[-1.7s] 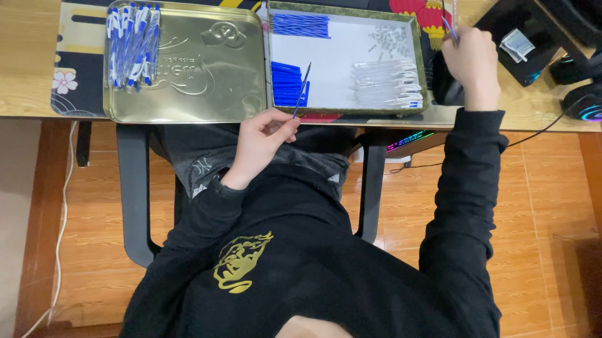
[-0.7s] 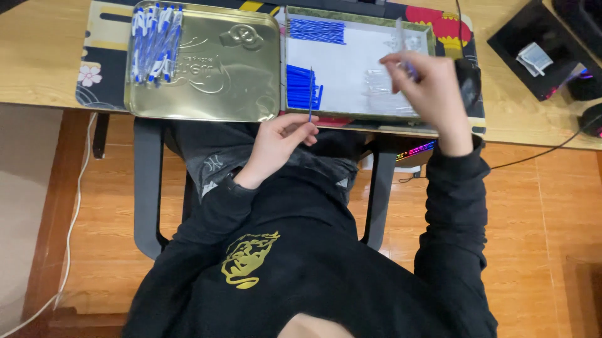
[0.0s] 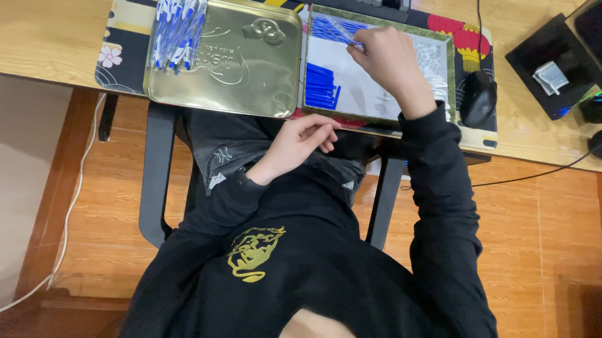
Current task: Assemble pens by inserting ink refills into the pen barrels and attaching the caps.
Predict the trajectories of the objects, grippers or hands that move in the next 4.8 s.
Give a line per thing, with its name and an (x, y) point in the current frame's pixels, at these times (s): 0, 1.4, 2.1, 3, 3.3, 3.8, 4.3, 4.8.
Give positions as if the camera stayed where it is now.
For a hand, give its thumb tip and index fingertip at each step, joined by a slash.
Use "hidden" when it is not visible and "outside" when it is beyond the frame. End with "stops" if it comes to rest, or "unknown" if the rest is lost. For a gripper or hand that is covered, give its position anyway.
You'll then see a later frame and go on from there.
clear pen barrel with white clip: (350, 38) (436, 67) (425, 87) hidden hidden hidden hidden hidden
thin blue rod: (357, 44) (447, 67) (447, 86) (448, 71) (445, 99) (427, 108) (475, 107) (414, 129)
left hand: (330, 129)/(340, 128) (335, 132)/(344, 137) (336, 134)/(346, 139) (302, 106)/(314, 102) (234, 62)/(232, 52) (212, 64)/(207, 54) (207, 64)/(202, 60) (322, 134)/(329, 126)
right hand: (352, 46)/(369, 55) (427, 81)/(438, 63) (434, 94)/(434, 95) (444, 75)/(437, 88) (440, 90)/(430, 106) (419, 105)/(406, 112) (469, 101)/(447, 105) (399, 112)/(393, 102)

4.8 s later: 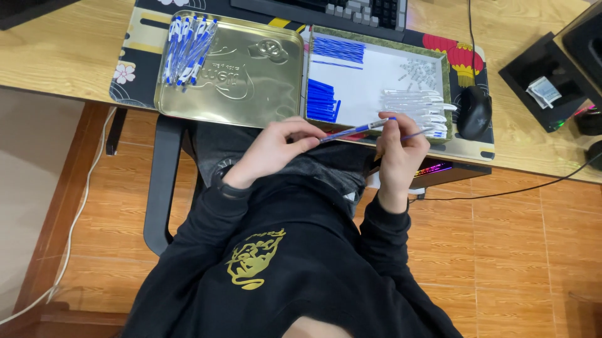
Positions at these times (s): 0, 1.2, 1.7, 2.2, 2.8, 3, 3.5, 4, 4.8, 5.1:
thin blue rod: (406, 137) (367, 134) (343, 145) (363, 139) (372, 130) (364, 134) (374, 150) (389, 151) (369, 156) (373, 156)
clear pen barrel with white clip: (354, 131) (328, 139) (320, 127) (325, 129) (327, 131) (327, 138) (331, 144) (327, 144) (324, 155) (321, 151)
blue pen plunger: (390, 119) hidden (307, 101) (326, 122) (330, 123) (338, 130) (347, 137) (362, 141) (346, 147) (348, 147)
left hand: (318, 143)/(324, 135) (327, 127)/(330, 114) (321, 122)/(319, 108) (332, 136)/(327, 120) (333, 137)/(327, 121) (337, 144)/(329, 129) (340, 148)/(333, 138) (334, 148)/(340, 135) (336, 159)/(335, 160) (337, 152)/(337, 153)
right hand: (391, 121)/(385, 112) (353, 127)/(351, 119) (328, 133)/(325, 125) (337, 132)/(333, 131) (359, 124)/(346, 117) (351, 131)/(338, 125) (353, 131)/(348, 128) (374, 133)/(366, 133) (347, 141)/(344, 140) (350, 141)/(349, 139)

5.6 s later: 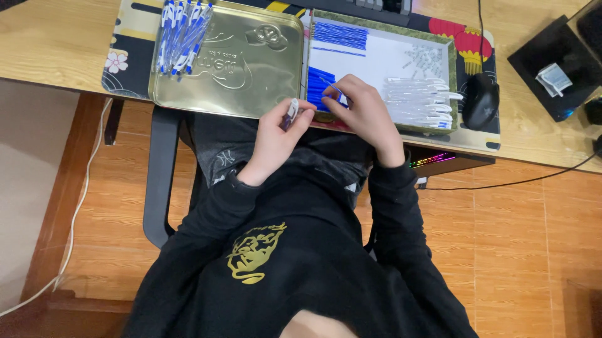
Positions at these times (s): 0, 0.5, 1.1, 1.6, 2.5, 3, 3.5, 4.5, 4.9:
thin blue rod: (337, 92) (327, 93) (323, 90) (325, 124) (402, 102) (444, 81) (390, 98) (409, 28) (345, 98)
clear pen barrel with white clip: (290, 115) (294, 118) (295, 117) (281, 129) (359, 103) (425, 58) (387, 77) (415, 25) (338, 81)
thin blue ink refill: hidden hidden hidden hidden (349, 106) (350, 108) (336, 100) (339, 95) (320, 95)
left hand: (310, 112)/(314, 108) (316, 118)/(317, 114) (311, 114)/(317, 111) (272, 104)/(304, 125) (317, 119)/(319, 117) (330, 133)/(331, 131) (325, 126)/(327, 126) (325, 128)/(329, 129) (319, 126)/(324, 130)
right hand: (326, 99)/(323, 94) (313, 111)/(310, 102) (307, 111)/(310, 103) (312, 127)/(305, 124) (364, 96)/(360, 91) (402, 61)/(394, 62) (351, 80)/(347, 79) (402, 40)/(415, 48) (317, 101)/(315, 103)

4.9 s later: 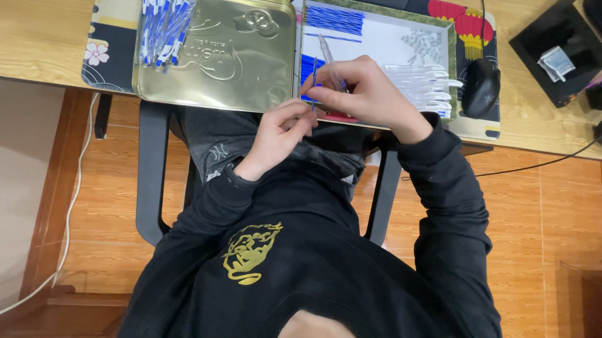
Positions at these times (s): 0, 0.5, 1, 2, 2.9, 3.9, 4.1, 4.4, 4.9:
thin blue rod: (340, 85) (336, 38) (327, 25) (462, 53) (448, 78) (317, 124) (323, 129) stops
clear pen barrel with white clip: (332, 68) (331, 31) (321, 19) (450, 50) (416, 91) hidden hidden hidden hidden
thin blue ink refill: (314, 83) (325, 35) hidden hidden hidden hidden hidden hidden hidden
left hand: (314, 116)/(319, 120) (316, 121)/(328, 127) (320, 129)/(331, 132) (326, 131)/(337, 138) (326, 128)/(338, 136) (315, 117)/(324, 124) (319, 121)/(327, 128) stops
right hand: (310, 90)/(309, 91) (336, 40)/(350, 46) (327, 27)/(336, 28) (442, 55)/(443, 62) (429, 94)/(428, 90) (458, 145)/(460, 146) (528, 313)/(544, 295) (508, 313)/(562, 307) (513, 304)/(587, 300)

